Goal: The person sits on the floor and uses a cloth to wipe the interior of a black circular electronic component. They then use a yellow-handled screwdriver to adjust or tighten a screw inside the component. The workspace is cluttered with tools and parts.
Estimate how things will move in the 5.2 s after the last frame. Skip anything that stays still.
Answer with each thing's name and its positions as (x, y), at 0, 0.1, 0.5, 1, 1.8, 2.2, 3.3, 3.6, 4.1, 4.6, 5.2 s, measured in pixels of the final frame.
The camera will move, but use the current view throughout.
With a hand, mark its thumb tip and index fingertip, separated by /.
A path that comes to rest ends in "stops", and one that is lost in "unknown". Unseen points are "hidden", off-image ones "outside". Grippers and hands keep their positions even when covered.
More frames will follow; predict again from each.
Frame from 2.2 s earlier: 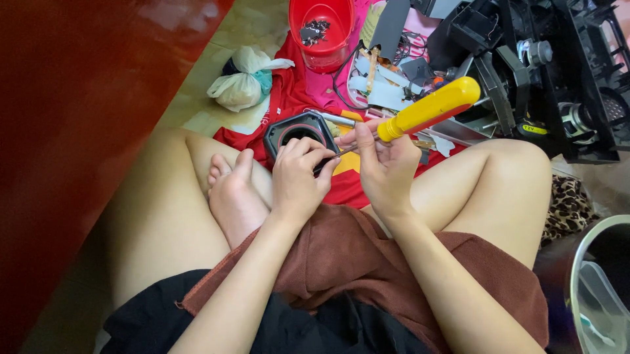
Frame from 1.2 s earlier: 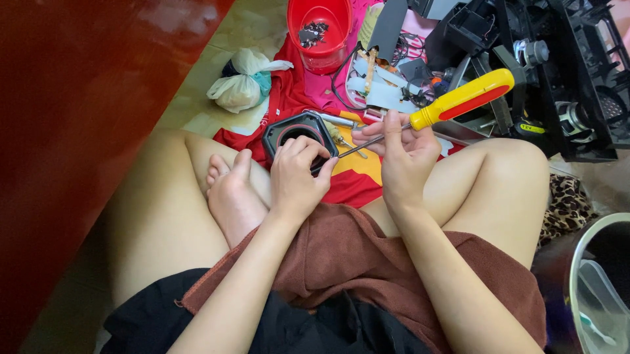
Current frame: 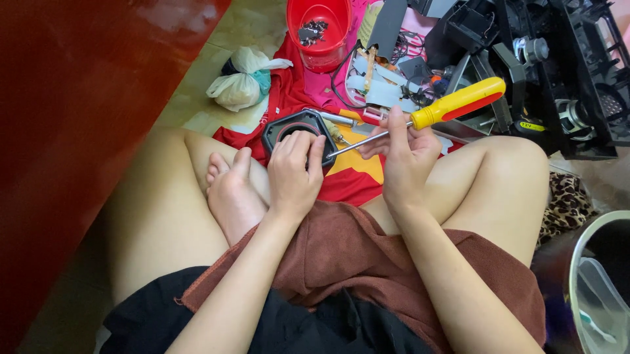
yellow-handled screwdriver: (423, 118) (421, 118) (420, 119) (420, 121) (394, 126) (362, 138) (300, 138) (295, 127) (295, 129) (296, 141) (287, 117)
black speaker housing with round opening: (298, 139) (299, 139) (299, 140) (303, 142) (273, 151) (279, 164) stops
left hand: (323, 136)/(321, 151) (319, 136)/(320, 146) (316, 136)/(319, 141) (319, 136)/(318, 136) (259, 146)/(267, 117) (271, 174)/(259, 139) (310, 157)/(296, 117) (313, 137)/(297, 109) (307, 137)/(301, 131) (311, 149)/(303, 127) (295, 148)/(285, 136)
right hand: (400, 110)/(387, 124) (400, 111)/(384, 127) (397, 109)/(381, 127) (394, 112)/(382, 127) (363, 119)/(356, 132) (324, 137)/(325, 156) (299, 160)/(299, 155) (315, 167)/(310, 126) (277, 128)/(300, 113) (307, 141)/(282, 142) (259, 116)/(310, 115)

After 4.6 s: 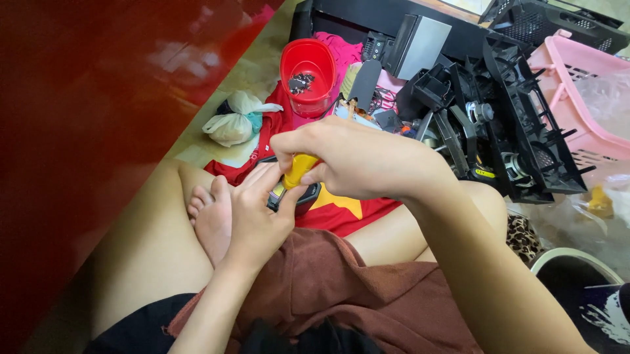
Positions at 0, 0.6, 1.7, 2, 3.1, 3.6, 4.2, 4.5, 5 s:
yellow-handled screwdriver: (296, 171) (288, 150) (285, 153) (284, 165) (292, 165) (287, 159) (292, 168) (289, 166) (289, 156)
left hand: (307, 179)/(301, 159) (292, 177)/(284, 166) (293, 178)/(279, 164) (296, 180)/(285, 162) (291, 186)/(286, 177) (296, 183)/(287, 158) (299, 191)/(288, 184) (292, 192)/(291, 179) (297, 184)/(288, 166)
right hand: (308, 172)/(285, 171) (265, 148)/(310, 149) (270, 159)/(302, 143) (311, 164)/(286, 158) (306, 183)/(286, 179) (285, 174)/(296, 149) (321, 180)/(302, 188) (280, 179)/(278, 163) (269, 172)/(307, 150)

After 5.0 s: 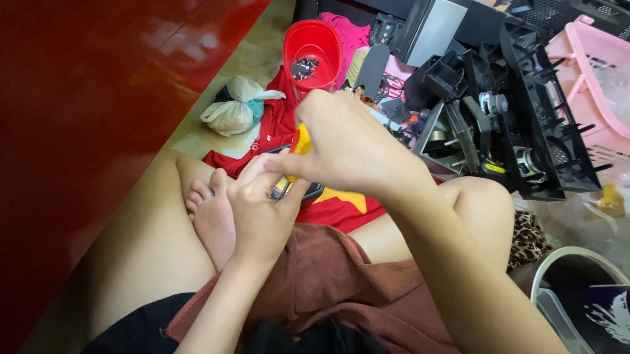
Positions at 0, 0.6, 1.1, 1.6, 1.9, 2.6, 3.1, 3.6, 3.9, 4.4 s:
yellow-handled screwdriver: (298, 149) (297, 155) (296, 165) (301, 155) (302, 156) (304, 156) (299, 157) (302, 154) (298, 155) (301, 164)
right hand: (277, 165)/(317, 143) (302, 176)/(313, 154) (321, 181)/(312, 156) (294, 169)/(307, 152) (303, 177)/(313, 148) (305, 171)/(307, 154) (303, 172)/(309, 141) (298, 178)/(302, 157) (297, 172)/(308, 144) (329, 172)/(300, 162)

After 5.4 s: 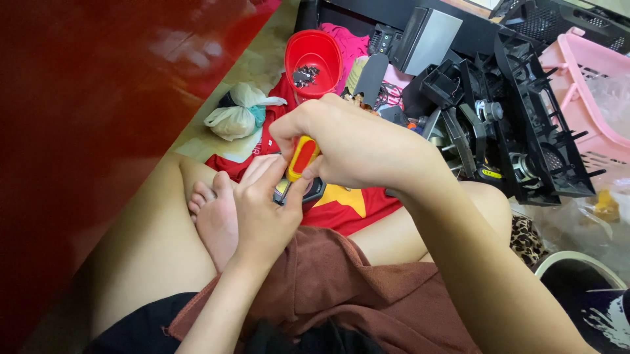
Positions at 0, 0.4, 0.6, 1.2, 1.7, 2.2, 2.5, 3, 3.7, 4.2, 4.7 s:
yellow-handled screwdriver: (299, 163) (302, 150) (295, 158) (298, 153) (300, 158) (295, 164) (298, 161) (299, 153) (298, 159) (302, 158) (304, 157)
left hand: (305, 179)/(297, 160) (303, 182)/(296, 163) (304, 181)/(293, 154) (306, 178)/(295, 168) (309, 181)/(293, 154) (303, 182)/(286, 164) (299, 184)/(287, 179) (307, 181)/(295, 163) (300, 182)/(295, 164) (305, 191)/(302, 176) (304, 190)/(304, 166)
right hand: (323, 175)/(304, 159) (289, 161)/(315, 144) (305, 180)/(299, 155) (284, 155)/(301, 137) (303, 172)/(310, 147) (314, 177)/(292, 167) (308, 185)/(298, 175) (284, 161)/(294, 145) (294, 181)/(296, 171) (300, 176)/(298, 171) (301, 170)/(299, 159)

